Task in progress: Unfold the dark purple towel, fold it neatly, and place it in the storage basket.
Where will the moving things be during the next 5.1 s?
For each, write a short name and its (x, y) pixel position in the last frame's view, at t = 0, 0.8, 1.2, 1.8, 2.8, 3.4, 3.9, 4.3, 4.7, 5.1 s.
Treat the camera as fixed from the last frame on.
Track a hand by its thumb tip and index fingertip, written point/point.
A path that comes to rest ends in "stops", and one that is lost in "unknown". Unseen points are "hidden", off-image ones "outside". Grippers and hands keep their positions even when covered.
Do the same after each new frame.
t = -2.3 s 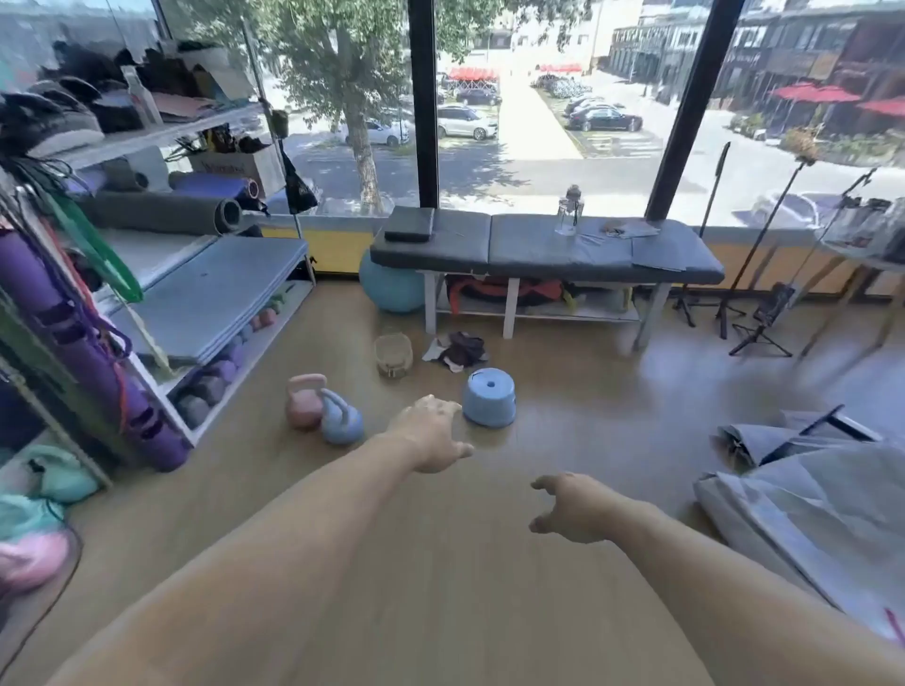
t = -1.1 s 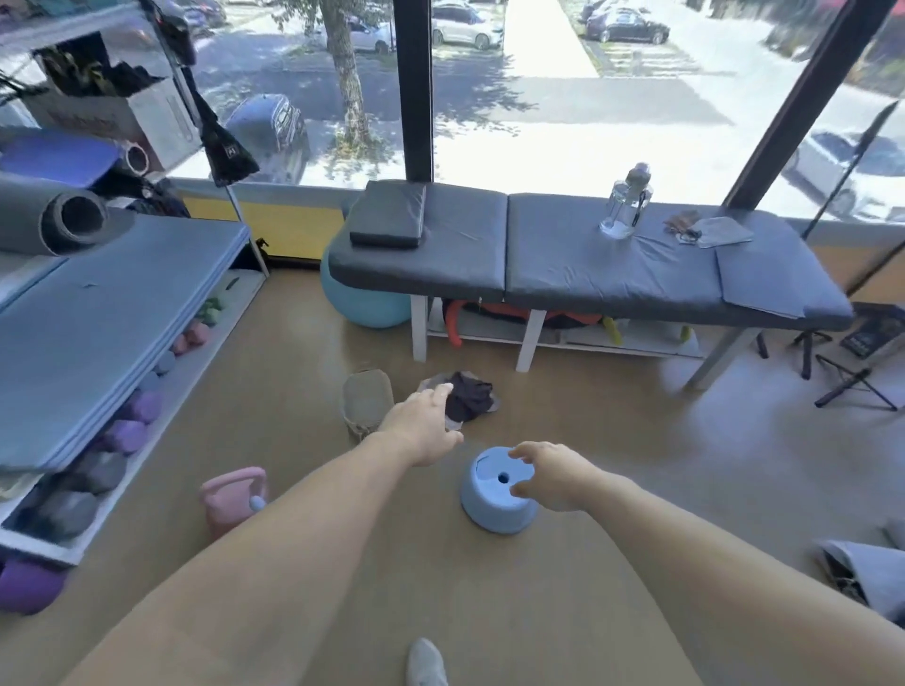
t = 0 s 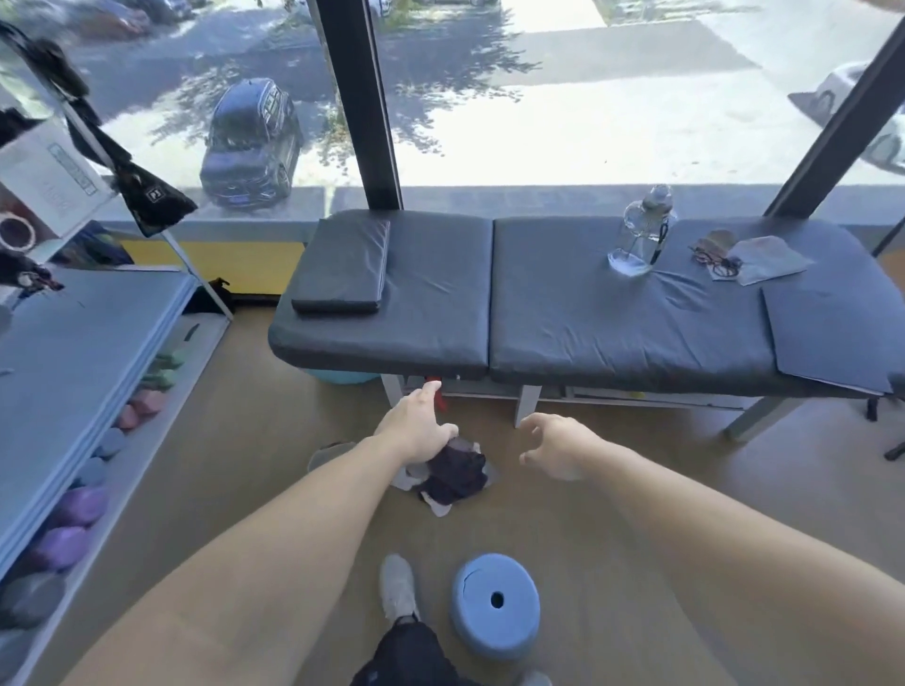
dark purple towel: (454, 474) (454, 474) (454, 474) (454, 474) (454, 472) (438, 443) (438, 412) (451, 392) (476, 372) (490, 337)
left hand: (456, 424)/(438, 381) (415, 312)/(411, 288) (429, 319)/(421, 300) (412, 404)/(401, 397) (420, 450)/(418, 446) (431, 418)/(429, 418) (417, 374)/(421, 370) (428, 377)/(438, 368) (427, 383)/(433, 376) (412, 300)/(412, 293)
right hand: (522, 459)/(522, 424) (444, 316)/(450, 302) (463, 316)/(463, 303) (427, 403)/(425, 398) (438, 451)/(439, 454) (429, 408)/(429, 407) (432, 376)/(440, 377) (454, 326)/(452, 328) (539, 280)/(539, 286) (575, 274)/(578, 275)

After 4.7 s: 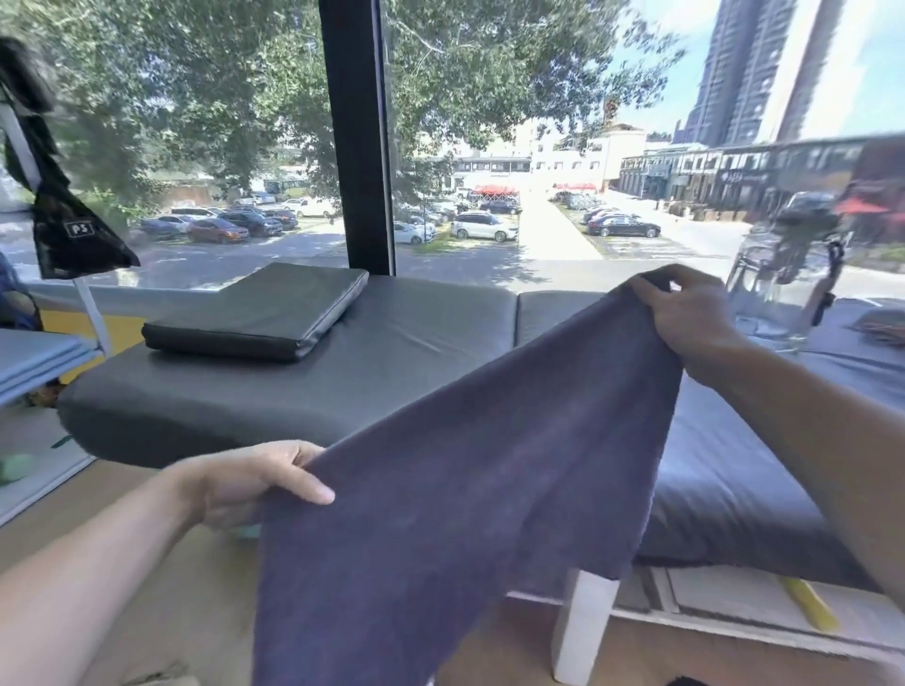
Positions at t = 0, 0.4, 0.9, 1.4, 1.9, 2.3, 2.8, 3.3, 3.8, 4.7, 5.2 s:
dark purple towel: (474, 495) (512, 427) (519, 455) (516, 441) (495, 434) (524, 440) (516, 426) (539, 429) (562, 430) (466, 438) (468, 445)
left hand: (334, 507)/(364, 497) (358, 335)/(359, 319) (409, 353)/(367, 357) (382, 329)/(362, 323) (335, 356)/(331, 357) (364, 340)/(364, 316) (597, 492)/(609, 479) (623, 514)/(630, 468) (677, 503)/(648, 499) (390, 401)/(385, 375) (398, 381)/(398, 379)
right hand: (630, 273)/(631, 284) (693, 298)/(697, 305) (684, 384)/(709, 378) (679, 334)/(692, 350) (675, 330)/(675, 348) (733, 423)/(765, 428) (699, 368)/(705, 372) (693, 375)/(734, 391) (759, 412)/(782, 420) (446, 349)/(440, 347) (433, 396)/(463, 406)

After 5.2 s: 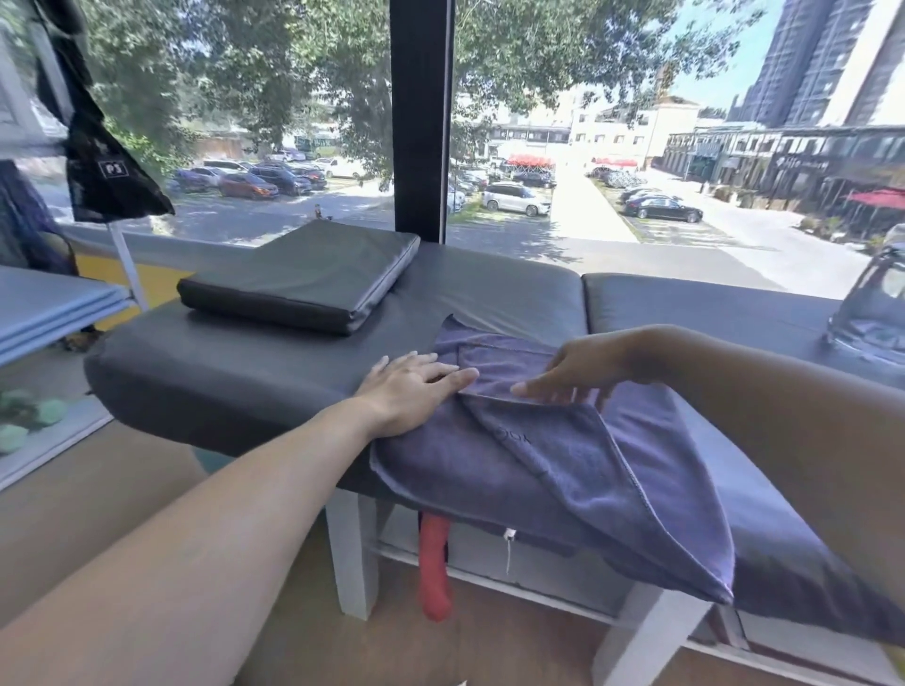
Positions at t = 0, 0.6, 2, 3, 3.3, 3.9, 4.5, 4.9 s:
dark purple towel: (559, 460) (556, 470) (492, 452) (505, 426) (494, 398) (500, 423) stops
left hand: (476, 374)/(463, 367) (459, 377)/(427, 403) (396, 417)/(366, 429) (381, 379)/(343, 377) (608, 566)/(595, 443) (550, 551)/(583, 497) (561, 549)/(595, 507) (534, 558)/(576, 481)
right hand: (516, 395)/(546, 408) (493, 352)/(492, 352) (442, 317)/(460, 323) (579, 381)/(627, 385) (581, 378)/(630, 375) (596, 373)/(624, 367) (616, 369)/(650, 377) (621, 378)/(653, 385)

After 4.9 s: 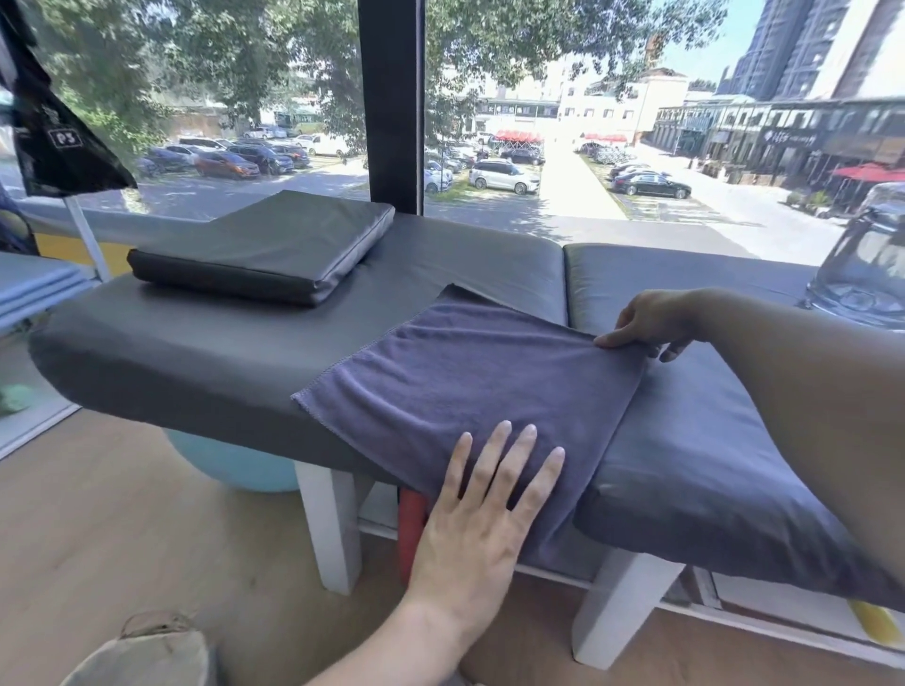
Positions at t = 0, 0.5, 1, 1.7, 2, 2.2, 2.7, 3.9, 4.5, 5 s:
dark purple towel: (478, 393) (474, 386) (481, 389) (503, 401) (498, 398) (495, 396) (513, 392) (472, 379) (462, 383) (489, 370)
left hand: (504, 526)/(546, 447) (534, 474)/(523, 475) (485, 477)/(497, 476) (561, 515)/(531, 499) (496, 520)/(558, 449) (523, 522)/(573, 450) (552, 481)/(574, 462) (369, 341)/(355, 363) (345, 364)/(313, 358) (389, 430)/(452, 357)
right hand: (596, 345)/(628, 352) (596, 347)/(621, 349) (596, 331)/(639, 342) (616, 316)/(645, 332) (614, 319)/(650, 331) (618, 339)/(637, 344) (669, 356)/(668, 363) (517, 305)/(542, 329) (508, 302)/(532, 321) (527, 313)/(562, 335)

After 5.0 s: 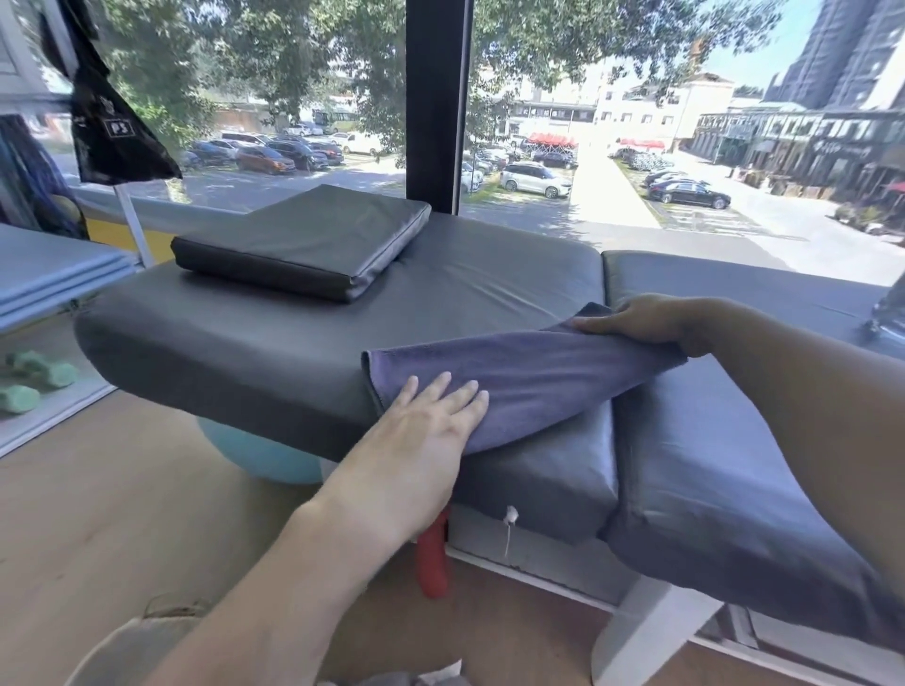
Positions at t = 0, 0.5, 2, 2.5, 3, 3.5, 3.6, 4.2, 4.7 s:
dark purple towel: (523, 378) (539, 381) (471, 388) (470, 390) (480, 368) (492, 357) (483, 364) (473, 372) (489, 398)
left hand: (422, 435)/(491, 363) (421, 432)/(488, 377) (408, 326)/(414, 327) (390, 338)/(413, 319) (442, 333)/(433, 286) (461, 324)/(465, 323) (450, 331)/(454, 333) (439, 343)/(443, 342) (431, 393)/(460, 378)
right hand: (568, 321)/(602, 346) (608, 345)/(641, 357) (487, 347)/(492, 323) (470, 425)/(480, 342) (487, 375)/(516, 347) (520, 289)/(505, 290) (502, 326)/(490, 342) (499, 375)/(485, 356) (523, 382)/(525, 377)

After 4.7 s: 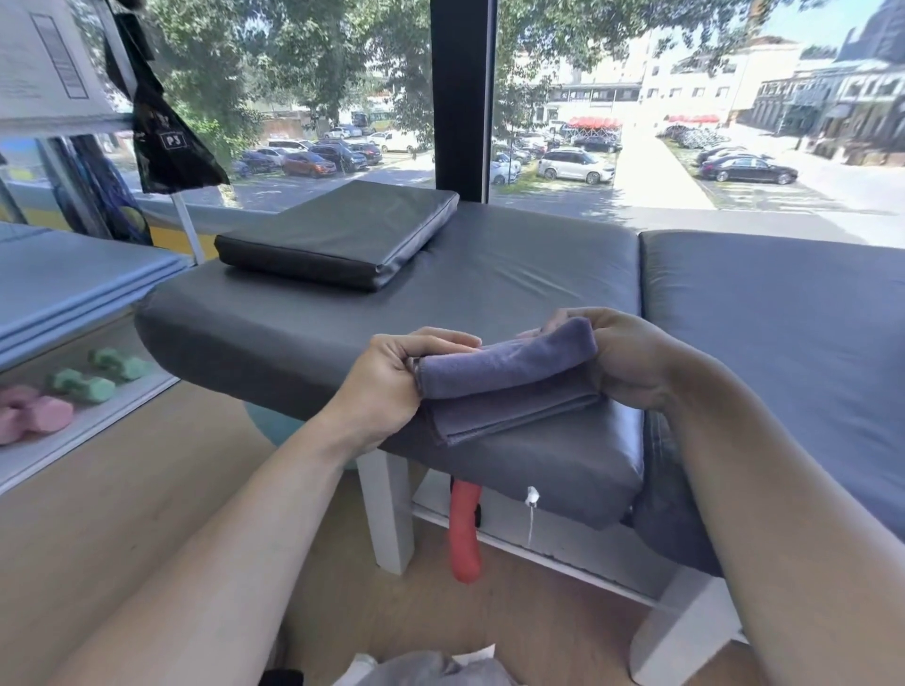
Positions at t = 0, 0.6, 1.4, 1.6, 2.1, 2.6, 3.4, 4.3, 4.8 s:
dark purple towel: (509, 379) (511, 364) (517, 370) (518, 355) (512, 373) (485, 326) (195, 478) outside outside
left hand: (452, 375)/(478, 359) (445, 329)/(476, 353) (495, 378)/(483, 337) (491, 377)/(489, 339) (495, 429)/(488, 378) (482, 348)/(461, 329) (167, 470)/(160, 486) outside outside
right hand: (545, 364)/(544, 356) (562, 329)/(550, 331) (549, 389)/(520, 312) (548, 318)/(535, 283) (530, 313)/(519, 343) (530, 251)/(530, 301) (214, 487)/(245, 474) outside outside

